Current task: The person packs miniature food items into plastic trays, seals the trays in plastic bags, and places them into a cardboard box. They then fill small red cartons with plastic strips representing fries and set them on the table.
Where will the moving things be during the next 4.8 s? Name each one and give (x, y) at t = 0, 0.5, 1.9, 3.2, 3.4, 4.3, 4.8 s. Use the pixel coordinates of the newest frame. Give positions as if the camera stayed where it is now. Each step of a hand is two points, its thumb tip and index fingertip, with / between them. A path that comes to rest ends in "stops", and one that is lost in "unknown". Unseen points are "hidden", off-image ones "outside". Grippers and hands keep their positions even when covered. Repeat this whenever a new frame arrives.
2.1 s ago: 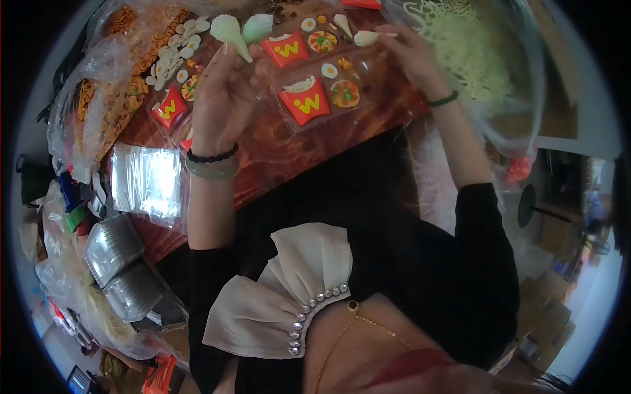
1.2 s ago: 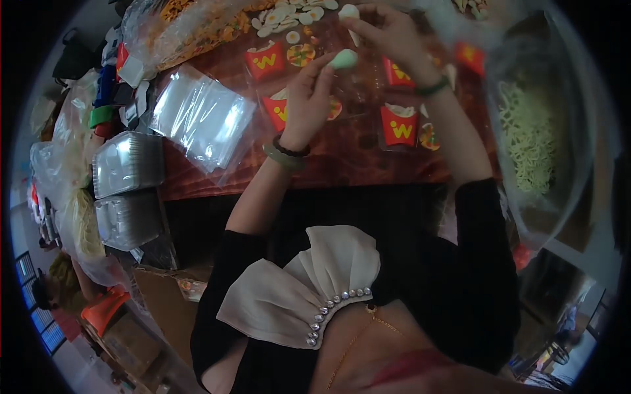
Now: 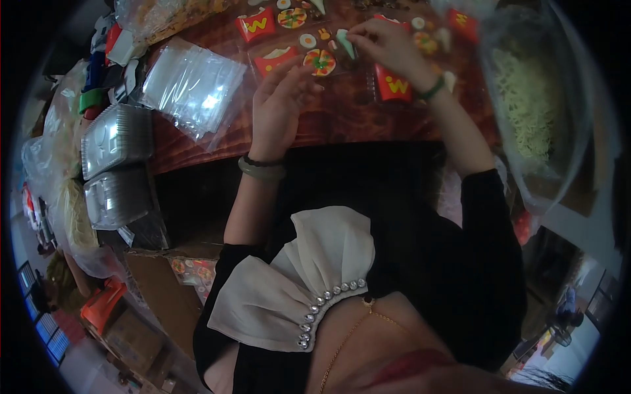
left hand: (293, 72)/(301, 58) (462, 143)/(474, 143) (435, 158)/(441, 143) (294, 62)/(273, 31) (297, 61)/(278, 31) (87, 232)/(80, 225) (92, 233)/(88, 234)
right hand: (350, 44)/(351, 33) (459, 147)/(466, 120) (484, 101)/(482, 104) (433, 42)/(432, 39) (436, 44)/(432, 39) (108, 166)/(99, 149) (108, 164)/(114, 145)

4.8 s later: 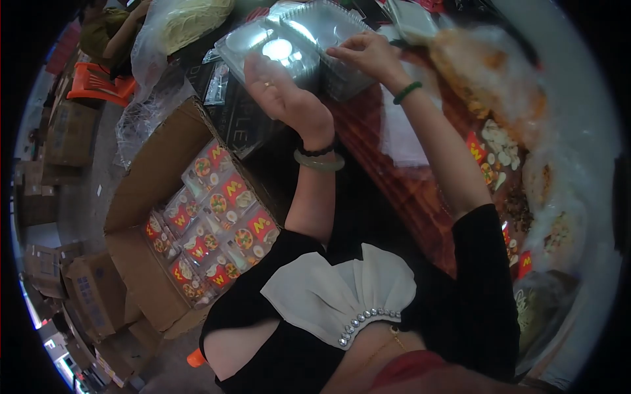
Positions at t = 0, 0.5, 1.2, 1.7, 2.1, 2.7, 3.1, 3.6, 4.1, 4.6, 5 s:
clear tray of miniature food: (463, 201) (463, 201) (463, 201) (463, 201) (463, 201) (463, 201) (463, 201) (463, 201) (456, 204) (449, 219) (436, 197)
clear plastic tray lid: (323, 32) (322, 32) (323, 31) (494, 127) (485, 214) (472, 208) (466, 205) (467, 207) (464, 210) (459, 226) (446, 204)
left hand: (269, 66)/(255, 54) (273, 64)/(254, 56) (321, 45)/(304, 35) (451, 92)/(442, 58) (480, 189)/(477, 173) (456, 180)/(453, 158) (418, 162)/(420, 146) (413, 152)/(416, 141) (420, 151)/(414, 146) (422, 152)/(420, 149) (419, 147)/(417, 138)
right hand: (327, 55)/(340, 53) (329, 53)/(340, 55) (339, 51)/(343, 46) (498, 162)/(512, 135) (467, 229)/(500, 191) (449, 220)/(480, 187) (441, 216)/(473, 186) (444, 216)/(473, 185) (444, 221)/(469, 189) (440, 238)/(458, 199) (431, 215)/(445, 178)

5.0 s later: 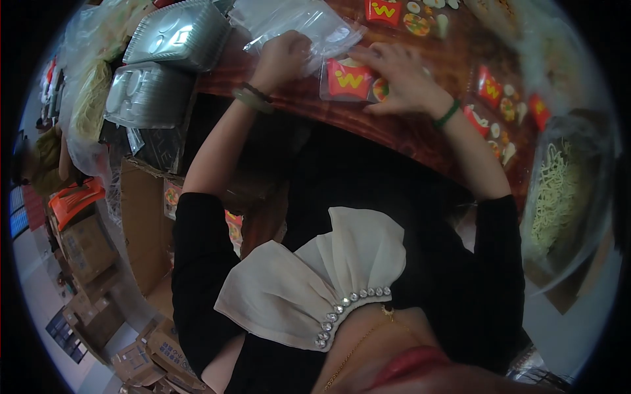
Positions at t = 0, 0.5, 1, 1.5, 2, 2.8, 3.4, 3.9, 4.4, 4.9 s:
mint green miniature ice cream cone: hidden hidden hidden hidden (389, 105) (396, 124) (400, 120) (385, 113) (362, 108) (374, 112)
clear tray of miniature food: (369, 82) (365, 78) (367, 75) (359, 68) (360, 75) (389, 162) (380, 145) (373, 142) (360, 139) (366, 144)
clear plastic tray lid: (369, 81) (366, 78) (367, 73) (360, 66) (360, 74) (387, 155) (379, 143) (372, 141) (359, 138) (365, 143)
clear plastic bag: (301, 30) (302, 31) (303, 35) (305, 35) (342, 60) (388, 155) (383, 136) (376, 135) (360, 138) (366, 144)
left hand: (309, 47)/(304, 41) (315, 53)/(310, 41) (325, 53)/(321, 45) (317, 74)/(316, 71) (352, 70)/(359, 48) (361, 93)/(376, 82) (374, 81)/(378, 75) (353, 89)/(362, 80) (325, 117)/(330, 117) (318, 129)/(326, 121)
right hand: (372, 103)/(355, 55) (370, 100)/(347, 52) (367, 96)/(358, 45) (353, 89)/(358, 41) (402, 114)/(387, 87) (429, 96)/(424, 85) (374, 79)/(379, 67) (463, 98)/(457, 85) (415, 125)/(416, 110) (410, 124)/(406, 129)

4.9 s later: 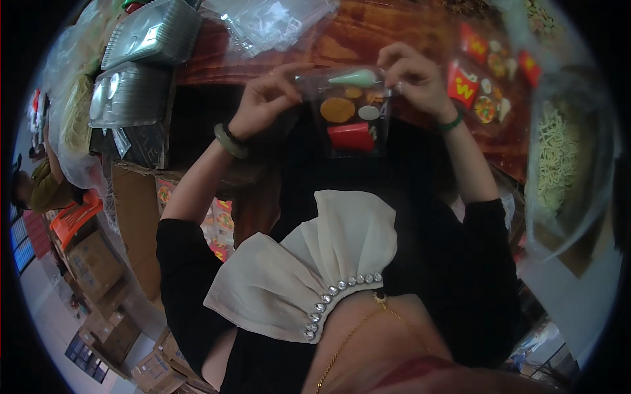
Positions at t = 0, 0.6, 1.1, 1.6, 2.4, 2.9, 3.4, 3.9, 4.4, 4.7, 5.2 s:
pale yellow-green miniature ice cream cone: outside outside outside outside outside outside outside outside outside outside (426, 4)
mint green miniature ice cream cone: (355, 78) (342, 80) (404, 158) (399, 138) stops
clear tray of miniature food: (351, 111) (336, 107) (363, 152) (361, 132) stops
clear plastic tray lid: (351, 111) (336, 107) (363, 152) (361, 132) stops
clear plastic tray lid: hidden hidden (146, 30) (146, 30) (138, 35) (131, 40) outside outside outside outside outside
clear plastic bag: (351, 111) (336, 103) (363, 152) (361, 132) stops
left hand: (296, 98)/(303, 88) (309, 117)/(308, 88) (369, 196)/(389, 164) (292, 102)/(292, 75) (151, 66)/(133, 58) (150, 60)/(127, 54) outside outside outside (399, 5)/outside (413, 14)/(422, 3)
right hand: (393, 81)/(389, 86) (416, 65)/(410, 55) (396, 154)/(381, 133) (161, 37)/(160, 22) (146, 44)/(159, 30) (146, 29)/(139, 21) outside outside outside outside outside

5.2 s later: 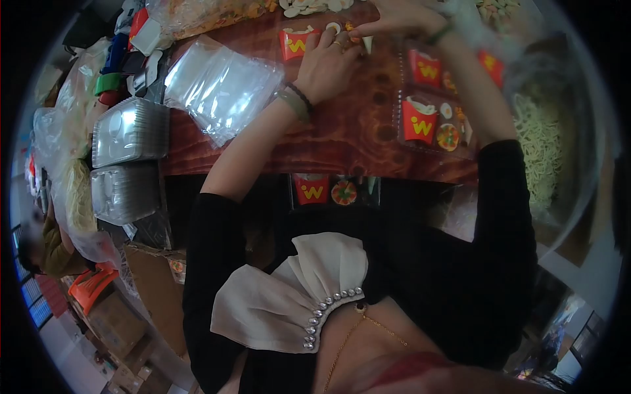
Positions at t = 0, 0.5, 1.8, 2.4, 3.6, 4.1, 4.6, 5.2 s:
pale yellow-green miniature ice cream cone: (368, 42) (368, 46) hidden hidden hidden hidden hidden (334, 108)
clear tray of miniature food: (325, 41) (327, 43) (322, 42) (318, 48) (319, 51) (301, 103) (298, 85) (296, 97)
clear plastic tray lid: (325, 40) (328, 42) (319, 43) (315, 49) (315, 53) (295, 109) (293, 89) (291, 101)
clear plastic bag: (223, 89) (223, 89) (223, 89) (226, 91) (229, 90) (230, 93) (231, 86) (281, 92)
left hand: (355, 62)/(361, 46) (358, 63)/(364, 54) (251, 109)/(238, 97) (232, 96)/(232, 90) (238, 95)/(234, 88) (250, 93)/(236, 87) (252, 99)/(249, 91) (285, 97)/(282, 75)
right hand: (365, 23)/outside (369, 29)/outside (331, 66)/(309, 24) (328, 74)/(311, 31) (321, 75)/(304, 32) (316, 117)/(275, 86) (305, 104)/(283, 61) (349, 115)/(320, 94)

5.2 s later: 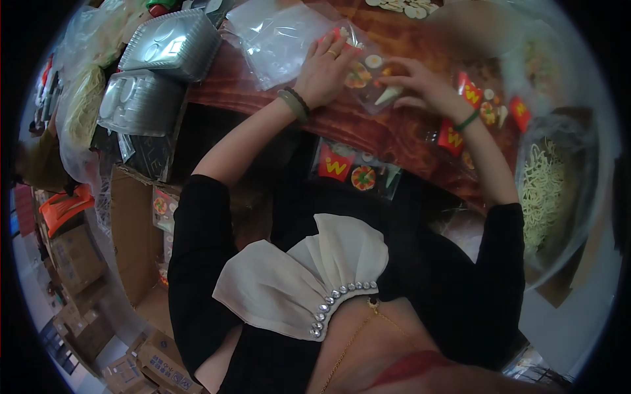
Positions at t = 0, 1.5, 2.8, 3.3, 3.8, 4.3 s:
pale yellow-green miniature ice cream cone: (388, 95) (371, 129) (371, 136) (423, 241) hidden hidden
clear tray of miniature food: (359, 71) (357, 168) (362, 171) (385, 212) (351, 193) (325, 185)
clear plastic tray lid: (359, 70) (357, 168) (362, 171) (385, 212) (351, 193) (325, 185)
clear plastic bag: (347, 61) (358, 154) (362, 169) (385, 211) (351, 193) (325, 185)
left hand: (348, 67)/(354, 47) (340, 96)/(344, 86) (338, 138)/(343, 117) (373, 270)/(398, 270) (338, 185)/(355, 172) (268, 117)/(266, 96)
right hand: (398, 105)/(382, 76) (344, 88)/(345, 79) (412, 145)/(407, 146) (419, 153)/(385, 157) (351, 149)/(351, 123) (158, 62)/(169, 43)

